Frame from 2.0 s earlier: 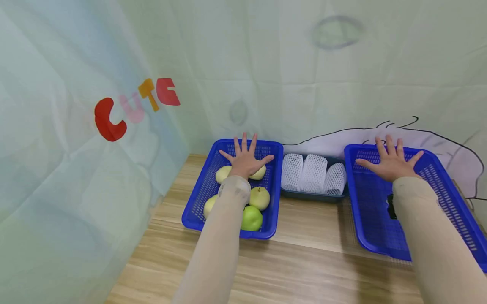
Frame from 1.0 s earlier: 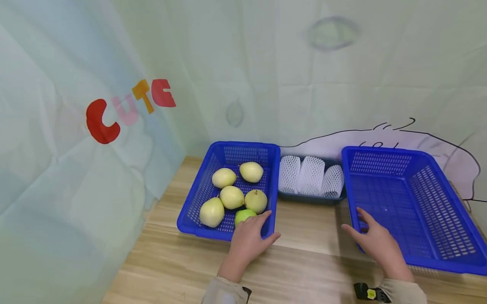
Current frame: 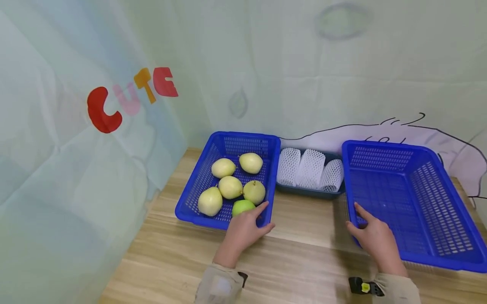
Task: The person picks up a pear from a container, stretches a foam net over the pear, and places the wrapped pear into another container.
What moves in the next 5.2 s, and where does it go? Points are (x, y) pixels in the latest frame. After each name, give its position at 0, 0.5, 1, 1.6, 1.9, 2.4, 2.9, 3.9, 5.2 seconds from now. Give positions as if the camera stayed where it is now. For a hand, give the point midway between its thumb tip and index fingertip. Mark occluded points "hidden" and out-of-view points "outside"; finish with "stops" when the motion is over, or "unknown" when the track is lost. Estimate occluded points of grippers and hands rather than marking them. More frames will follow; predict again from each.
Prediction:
pale yellow pear: (254, 192) (254, 192) (254, 192) (256, 192) (256, 192) (255, 179) (264, 174) (292, 180) (308, 187)
left hand: (261, 210) (240, 202) (248, 181) (249, 188) (249, 190) (250, 177) (259, 171) (285, 175) (301, 181)
right hand: (340, 212) (340, 211) (340, 211) (340, 211) (340, 211) (338, 208) (335, 198) (337, 198) unknown

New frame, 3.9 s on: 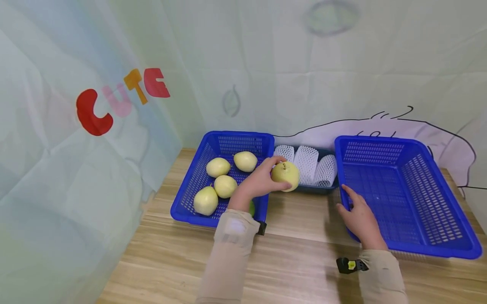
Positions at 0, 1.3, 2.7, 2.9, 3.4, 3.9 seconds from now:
pale yellow pear: (285, 177) (302, 183) (305, 198) (306, 200) stops
left hand: (278, 172) (295, 178) (297, 193) (297, 195) stops

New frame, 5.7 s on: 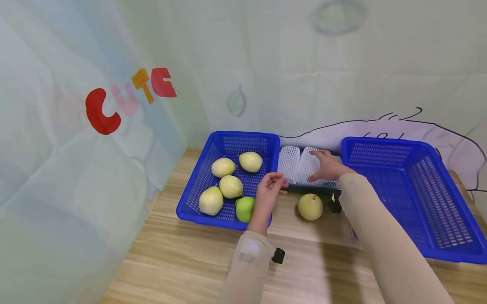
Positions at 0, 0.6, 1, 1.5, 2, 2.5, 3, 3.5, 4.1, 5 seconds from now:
pale yellow pear: (310, 207) (310, 207) (310, 207) (310, 207) (310, 207) (310, 207) (310, 207) (310, 207) (311, 205) (331, 173)
white foam net sleeve: (307, 165) (321, 161) (317, 160) (307, 181) (309, 184) (309, 182) (298, 172) (291, 168) stops
left hand: (273, 177) (274, 177) (277, 179) (288, 183) (288, 185) (288, 182) (276, 175) (271, 173) stops
right hand: (299, 165) (318, 153) (318, 150) (302, 170) (312, 176) (312, 174) (311, 168) (305, 188) (300, 204) (323, 174)

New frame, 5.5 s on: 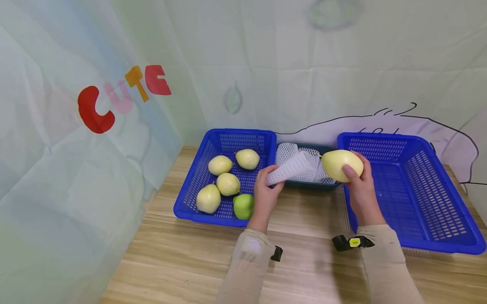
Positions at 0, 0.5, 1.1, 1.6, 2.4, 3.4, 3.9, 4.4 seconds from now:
pale yellow pear: (342, 165) (335, 168) (324, 173) (328, 170) (298, 178) (295, 177) stops
white foam net sleeve: (293, 168) (296, 173) (299, 176) (300, 171) (275, 163) (287, 169) (296, 165) (293, 167)
left hand: (272, 173) (275, 175) (277, 179) (274, 172) (278, 173) (284, 178) stops
right hand: (336, 158) (331, 159) (318, 163) (323, 163) (297, 175) stops

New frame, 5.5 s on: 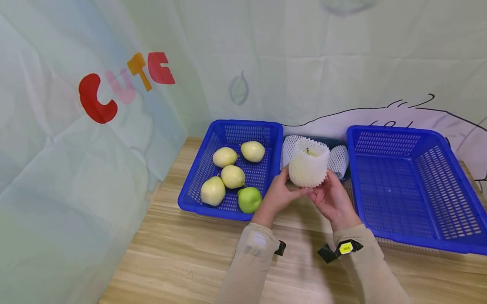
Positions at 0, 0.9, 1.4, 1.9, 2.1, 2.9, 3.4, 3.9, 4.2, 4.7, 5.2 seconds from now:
pale yellow pear: (307, 168) (306, 167) (305, 170) (312, 171) (347, 143) (370, 153) stops
white foam net sleeve: (308, 164) (306, 164) (306, 164) (315, 164) (352, 139) (371, 150) stops
left hand: (293, 175) (291, 172) (287, 171) (291, 172) (291, 171) (292, 175) (292, 175) (291, 174) (287, 172) (227, 158) (209, 189)
right hand: (307, 165) (307, 165) (301, 167) (308, 165) (341, 141) (364, 152) (362, 155) unknown

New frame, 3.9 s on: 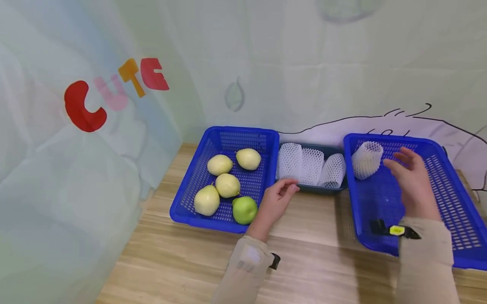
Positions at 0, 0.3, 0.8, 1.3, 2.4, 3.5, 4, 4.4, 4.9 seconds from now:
pale yellow pear: (206, 200) (206, 200) (206, 200) (208, 204) (216, 179) (261, 162) (285, 167) (300, 174) (310, 180)
left hand: (286, 183) (282, 181) (222, 166) (202, 197) (214, 171) (253, 158) (276, 163) (291, 170) (301, 177)

